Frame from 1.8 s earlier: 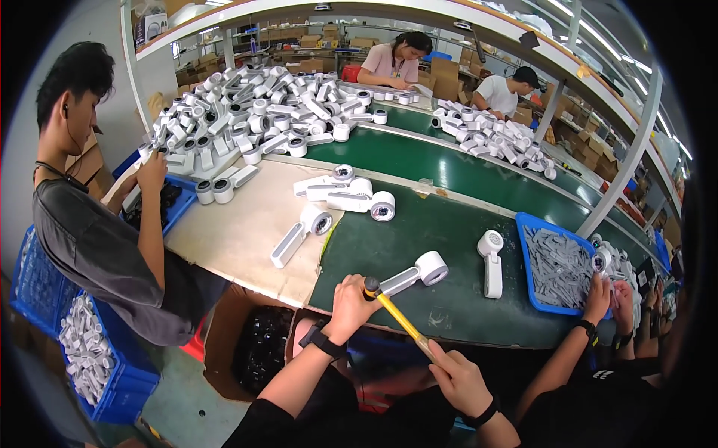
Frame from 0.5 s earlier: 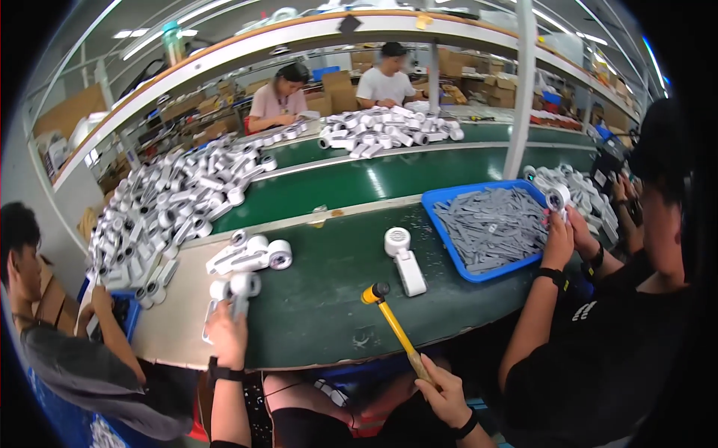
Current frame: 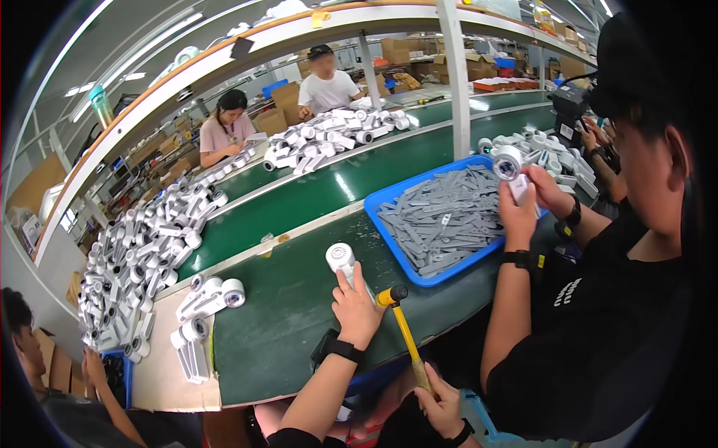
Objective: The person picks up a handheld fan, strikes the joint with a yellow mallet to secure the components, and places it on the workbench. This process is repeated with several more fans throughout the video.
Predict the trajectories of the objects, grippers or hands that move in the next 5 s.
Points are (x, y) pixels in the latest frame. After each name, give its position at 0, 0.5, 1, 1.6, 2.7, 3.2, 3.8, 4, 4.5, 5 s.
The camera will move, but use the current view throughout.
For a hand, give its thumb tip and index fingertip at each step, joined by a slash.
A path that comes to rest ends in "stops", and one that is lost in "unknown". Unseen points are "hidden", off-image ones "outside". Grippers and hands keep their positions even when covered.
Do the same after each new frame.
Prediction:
yellow mallet: (406, 334) (402, 325) (372, 365) (325, 315) (342, 312) (341, 313) (340, 311) (355, 327) (383, 338) (397, 369)
white handheld fan: (347, 270) (362, 267) (372, 270) (379, 275) (386, 273) (390, 274) (387, 274) (371, 275) (330, 311) (330, 324)
left hand: (384, 307)/(358, 267) (342, 282)/(363, 270) (343, 289)/(375, 280) (353, 301)/(365, 277) (356, 303)/(375, 279) (363, 300)/(380, 277) (360, 303)/(378, 279) (349, 306)/(354, 281) (312, 345)/(310, 320) (323, 351)/(313, 341)
right hand: (417, 392)/(426, 364) (414, 377)/(423, 349) (405, 374)/(407, 363) (377, 337)/(371, 327) (375, 339)/(375, 331) (380, 337)/(377, 333) (379, 341)/(377, 332) (380, 352)/(379, 341) (383, 397)/(378, 378) (391, 413)/(383, 399)

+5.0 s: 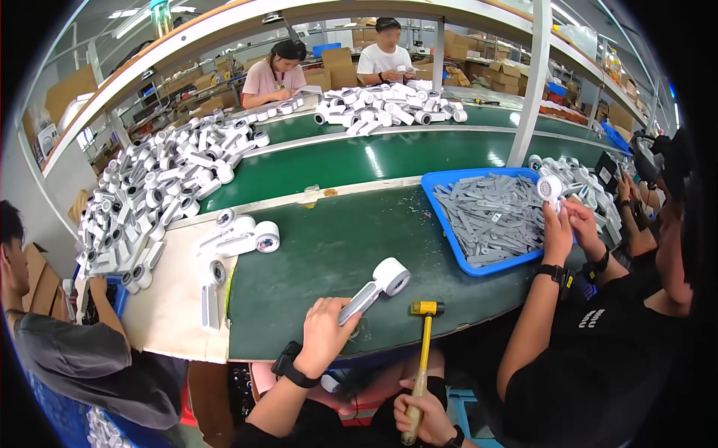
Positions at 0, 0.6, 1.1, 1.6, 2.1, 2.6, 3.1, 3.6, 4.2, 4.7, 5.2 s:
yellow mallet: (425, 351) (401, 322) (394, 319) (378, 328) (366, 336) (376, 330) (399, 314) (407, 313) (351, 338) (370, 329) (344, 343)
white handheld fan: (374, 290) (363, 298) (363, 297) (353, 302) (355, 300) (354, 302) (356, 301) (340, 314) (313, 319) stops
left hand: (358, 317)/(350, 304) (355, 313)/(350, 301) (357, 313)/(352, 302) (344, 324)/(337, 312) (343, 322)/(336, 311) (344, 323)/(337, 313) (342, 321)/(336, 308) (311, 314)/(318, 303) (313, 332)/(304, 324) stops
right hand: (411, 394)/(402, 378) (416, 381)/(421, 352) (422, 374)/(425, 347) (412, 379)/(412, 350) (404, 381)/(401, 354) (411, 380)/(411, 353) (426, 363)/(429, 337) (426, 373)/(428, 344) (393, 386)/(388, 359) (402, 380)/(400, 352) (382, 390)/(378, 361)

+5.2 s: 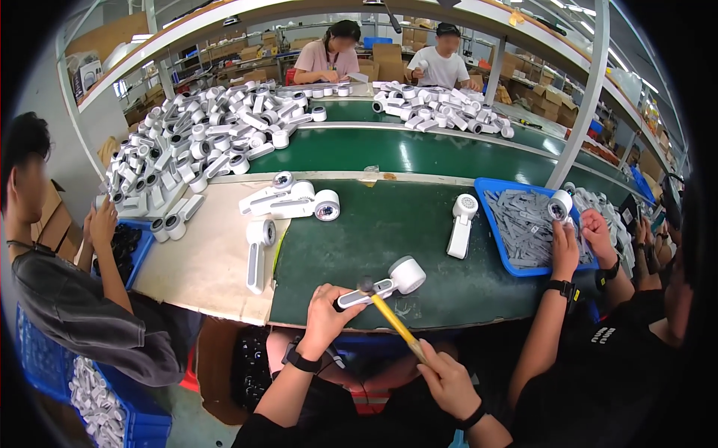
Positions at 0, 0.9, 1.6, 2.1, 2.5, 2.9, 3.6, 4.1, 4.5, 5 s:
yellow mallet: (394, 320) (410, 308) (430, 315) (430, 319) (449, 318) (466, 324) (447, 308) (457, 287) (452, 295) (443, 297)
white handheld fan: (383, 288) (390, 283) (322, 222) (292, 219) (288, 225) stops
white handheld fan: (461, 225) (461, 225) (461, 225) (461, 225) (461, 225) (458, 233) (435, 263) stops
left hand: (360, 308)/(352, 298) (371, 303)/(365, 285) (317, 234)/(310, 202) (287, 236)/(276, 212) (430, 256)/(422, 223) (447, 265)/(444, 235) (410, 280)/(405, 270) (414, 278)/(408, 269) (414, 279)/(408, 270) (410, 284)/(404, 273)
right hand: (422, 370)/(424, 342) (431, 364)/(438, 336) (442, 363)/(449, 342) (439, 366)/(448, 344) (450, 368)/(461, 346) (465, 375)/(477, 354) (452, 362)/(464, 336) (466, 344)/(477, 318) (468, 347)/(476, 319) (459, 346)/(466, 318)

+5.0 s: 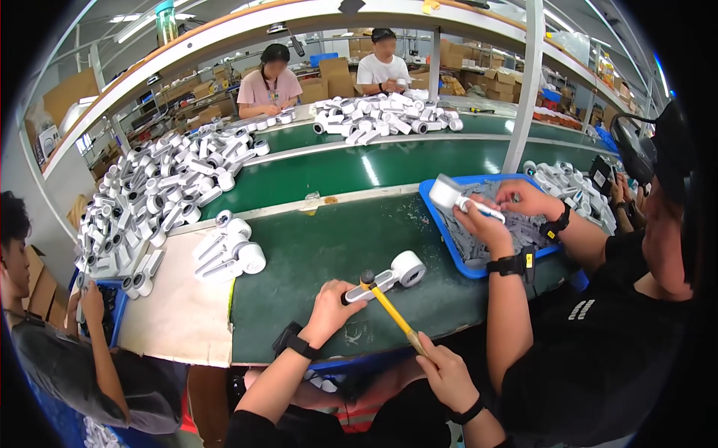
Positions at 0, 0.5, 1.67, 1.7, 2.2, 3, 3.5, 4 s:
yellow mallet: (394, 314) (383, 311) (409, 301) (415, 297) (415, 302) (392, 296) (364, 313) (378, 302)
white handheld fan: (385, 280) (383, 280) (384, 280) (386, 281) (390, 282) (352, 287) (335, 289) (331, 293)
left hand: (363, 303)/(356, 293) (363, 304)/(355, 293) (361, 303)/(353, 292) (361, 303)/(353, 292) (357, 305)/(350, 294) (336, 305)/(329, 295) (332, 312)/(324, 300) (334, 312)/(325, 299)
right hand: (420, 360)/(421, 331) (412, 361)/(413, 331) (430, 353)/(435, 326) (432, 353)/(438, 325) (433, 351)/(438, 325) (414, 356)/(418, 327) (397, 364)/(395, 334) (404, 360)/(404, 331)

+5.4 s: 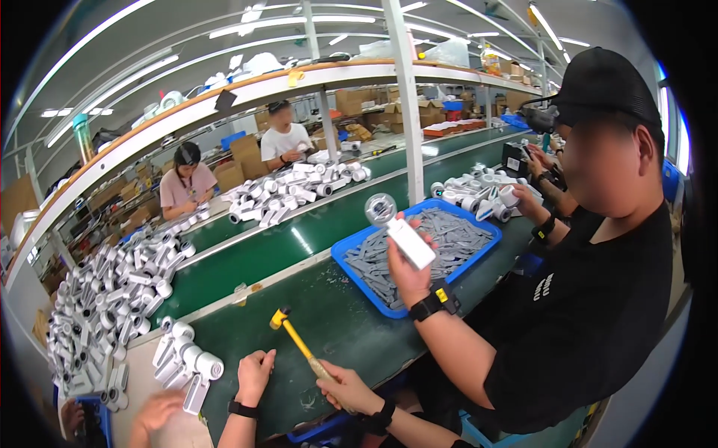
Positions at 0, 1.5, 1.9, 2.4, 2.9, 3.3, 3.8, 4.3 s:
yellow mallet: (301, 345) (357, 362) (391, 377) (363, 361) (350, 376) (341, 367) (330, 378) (350, 366)
white handheld fan: (399, 231) (336, 296) (338, 316) (302, 357) (277, 364) (265, 371) stops
left hand: (273, 352)/(270, 367) (359, 335)/(341, 311) (335, 340)/(325, 324) (320, 368)/(309, 361) (321, 369)/(309, 364) (316, 375)/(305, 368) stops
right hand: (317, 383)/(315, 360) (370, 420)/(373, 389) (411, 423)/(411, 397) (396, 409)/(391, 381) (391, 411)/(380, 384) (383, 413)/(372, 386) (378, 419)/(364, 393) (393, 408)/(383, 382)

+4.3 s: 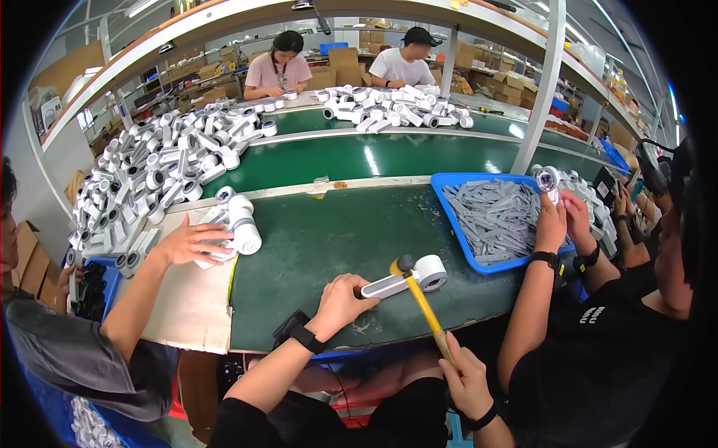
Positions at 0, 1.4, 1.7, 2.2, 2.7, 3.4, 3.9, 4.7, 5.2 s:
yellow mallet: (423, 304) (401, 309) (400, 294) (391, 309) (375, 320) (411, 300) (400, 311) (414, 323) (436, 325)
white handheld fan: (404, 280) (371, 282) (374, 280) (374, 278) (375, 277) (375, 278) (352, 257) (202, 268) (202, 268)
white handheld fan: (550, 187) (550, 187) (550, 187) (550, 187) (550, 187) (550, 187) (550, 187) (550, 187) (422, 251)
left hand: (375, 302)/(367, 291) (350, 299)/(336, 303) (352, 296)/(346, 286) (356, 300)/(348, 291) (354, 303)/(343, 294) (352, 300)/(341, 289) (334, 278)/(335, 255) (398, 272)/(399, 249) (392, 282)/(400, 265)
right hand: (443, 364)/(449, 333) (427, 367)/(431, 335) (428, 363)/(434, 330) (421, 362)/(423, 332) (411, 370)/(410, 341) (428, 357)/(434, 327) (416, 367)/(425, 338) (417, 383)/(429, 354) (437, 385)/(449, 357)

